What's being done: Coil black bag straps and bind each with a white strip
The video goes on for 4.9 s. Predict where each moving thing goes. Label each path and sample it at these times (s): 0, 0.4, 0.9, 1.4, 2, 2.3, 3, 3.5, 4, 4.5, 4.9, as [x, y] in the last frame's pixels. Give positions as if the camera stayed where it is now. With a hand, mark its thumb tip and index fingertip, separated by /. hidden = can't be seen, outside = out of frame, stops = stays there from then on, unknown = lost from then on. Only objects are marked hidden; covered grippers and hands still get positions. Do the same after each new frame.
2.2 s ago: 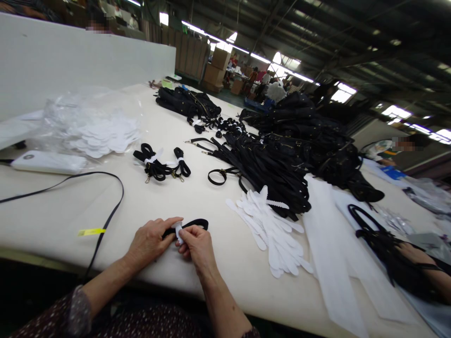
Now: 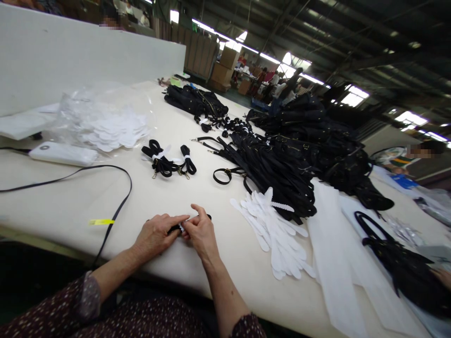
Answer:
coiled black strap: [185, 225] [179, 227] [177, 228] [184, 226] [188, 243] [193, 257] [166, 165] [171, 167] stops
white binding strip: [183, 225] [183, 224] [180, 223] [180, 229] [190, 241] [197, 254] hidden hidden hidden hidden hidden
black strap with metal clasps: [229, 174] [229, 174] [229, 174] [229, 174] [229, 174] [229, 174] [229, 174] [229, 174] [229, 174] [212, 196] [210, 202]
left hand: [176, 228]/[187, 217] [175, 228]/[184, 206] [176, 228]/[185, 207] [178, 227]/[186, 215] [185, 237]/[197, 230] [189, 252]/[207, 242] [171, 157]/[163, 150] [180, 198]/[182, 192] [181, 199]/[183, 195] [179, 194]/[181, 191] [197, 202]/[198, 190]
right hand: [184, 222]/[190, 206] [187, 211]/[181, 215] [185, 220]/[182, 222] [187, 225]/[182, 226] [201, 256]/[193, 256] [197, 254]/[191, 248] [212, 254]/[205, 246] [213, 253]/[205, 246] [229, 198]/[227, 183] [192, 212]/[189, 213] [200, 227]/[195, 216]

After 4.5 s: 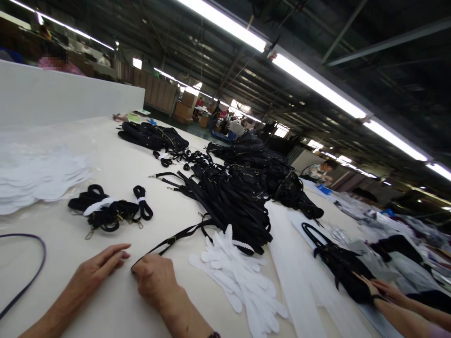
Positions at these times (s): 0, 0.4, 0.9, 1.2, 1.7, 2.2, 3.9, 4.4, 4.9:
black strap with metal clasps: [170, 241] [166, 250] [180, 235] [172, 241] [176, 210] [170, 217] stops
black strap with metal clasps: hidden hidden hidden hidden hidden hidden [135, 282] [148, 300] [150, 273]
left hand: [121, 252]/[126, 245] [147, 258]/[150, 239] [157, 243]/[169, 231] [161, 261]/[166, 257] [173, 229]/[181, 219] [165, 257]/[170, 254] unknown
right hand: [139, 273]/[136, 275] [148, 297]/[141, 281] [204, 268]/[201, 255] [215, 255]/[212, 244] [214, 259]/[210, 251] [241, 220]/[238, 208] [93, 333]/[88, 323] outside outside

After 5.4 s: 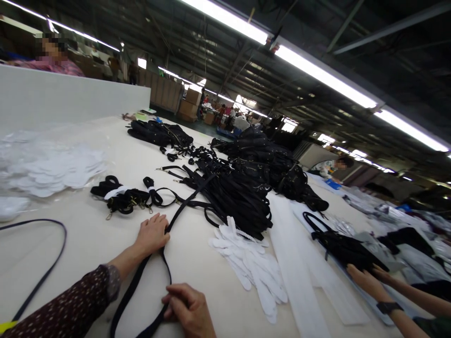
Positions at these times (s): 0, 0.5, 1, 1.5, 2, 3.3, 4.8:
black strap with metal clasps: [162, 244] [138, 250] [134, 249] [144, 252] [140, 240] [142, 245] [124, 249]
left hand: [164, 232]/[167, 228] [136, 249]/[144, 249] [116, 279]/[123, 264] [118, 285]/[120, 277] [96, 249]/[101, 248] [138, 230]/[144, 225] [1, 276]/[16, 276]
right hand: [169, 297]/[165, 289] [177, 281]/[172, 277] [176, 220]/[164, 217] [182, 229]/[179, 229] [194, 230]/[189, 231] [194, 230]/[190, 230] [196, 227]/[193, 227]

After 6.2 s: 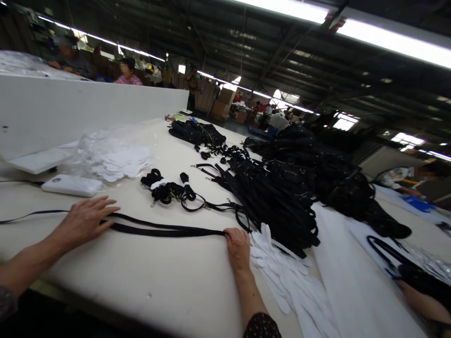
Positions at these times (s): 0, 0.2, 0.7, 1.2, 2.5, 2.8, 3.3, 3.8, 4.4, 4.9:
black strap with metal clasps: [169, 231] [177, 231] [180, 239] [174, 244] [178, 245] [177, 248] [178, 245] [176, 231] [173, 228] [174, 227]
left hand: [115, 219]/[121, 209] [163, 238]/[172, 219] [172, 240]/[180, 233] [169, 243]/[177, 238] [176, 243]/[180, 243] [175, 246]/[178, 246] [175, 242]/[177, 243] [170, 228]/[172, 229] stops
right hand: [229, 232]/[224, 233] [229, 234]/[224, 234] [221, 240]/[217, 240] [219, 251]/[217, 251] [220, 244]/[219, 243] [248, 226]/[245, 219] [248, 225]/[243, 227] [251, 225]/[243, 226] [231, 252]/[220, 246] [213, 255]/[212, 242]

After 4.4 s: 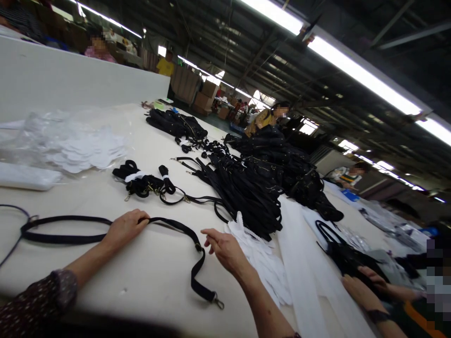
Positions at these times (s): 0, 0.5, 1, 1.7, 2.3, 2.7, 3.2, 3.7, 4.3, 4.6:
black strap with metal clasps: [152, 221] [153, 220] [152, 220] [157, 235] [148, 240] [149, 240] [157, 241] stops
left hand: [147, 219]/[149, 221] [147, 219]/[149, 221] [147, 220]/[149, 220] [165, 231]/[168, 234] [131, 238]/[140, 231] [135, 236]/[141, 237] [153, 238]/[158, 238] [103, 240]/[124, 217] [107, 240]/[110, 239] [111, 236]/[118, 222]
right hand: [209, 239]/[199, 234] [192, 243]/[192, 232] [205, 248]/[194, 238] [166, 246]/[166, 245] [178, 241]/[177, 245] [179, 242]/[177, 246] [159, 241]/[160, 243] [162, 240]/[162, 244] [163, 243]/[164, 245] [166, 246]/[166, 248]

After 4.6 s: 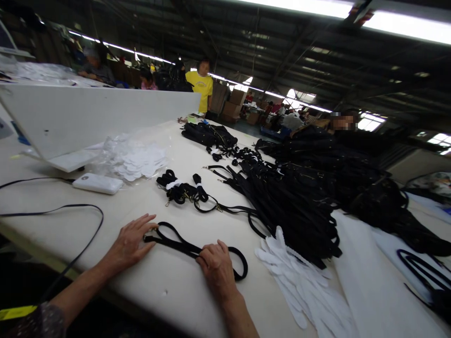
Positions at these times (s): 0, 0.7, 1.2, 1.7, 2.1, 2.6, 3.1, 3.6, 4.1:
black strap with metal clasps: [191, 250] [197, 255] [206, 275] [193, 261] [200, 268] [197, 267] [197, 269] [185, 267] [186, 268]
left hand: [154, 240]/[159, 227] [187, 250]/[190, 251] [200, 281]/[203, 286] [190, 276]/[189, 281] [190, 274]/[195, 275] [194, 276]/[197, 276] [194, 275]/[198, 275] [186, 247]/[193, 238] [185, 255]/[191, 255]
right hand: [200, 257]/[200, 259] [221, 278]/[217, 274] [211, 262]/[215, 263] [211, 269]/[202, 253] [218, 275]/[208, 264] [204, 273]/[198, 267] [199, 280]/[196, 273] [201, 277]/[197, 279] [201, 278]/[198, 278]

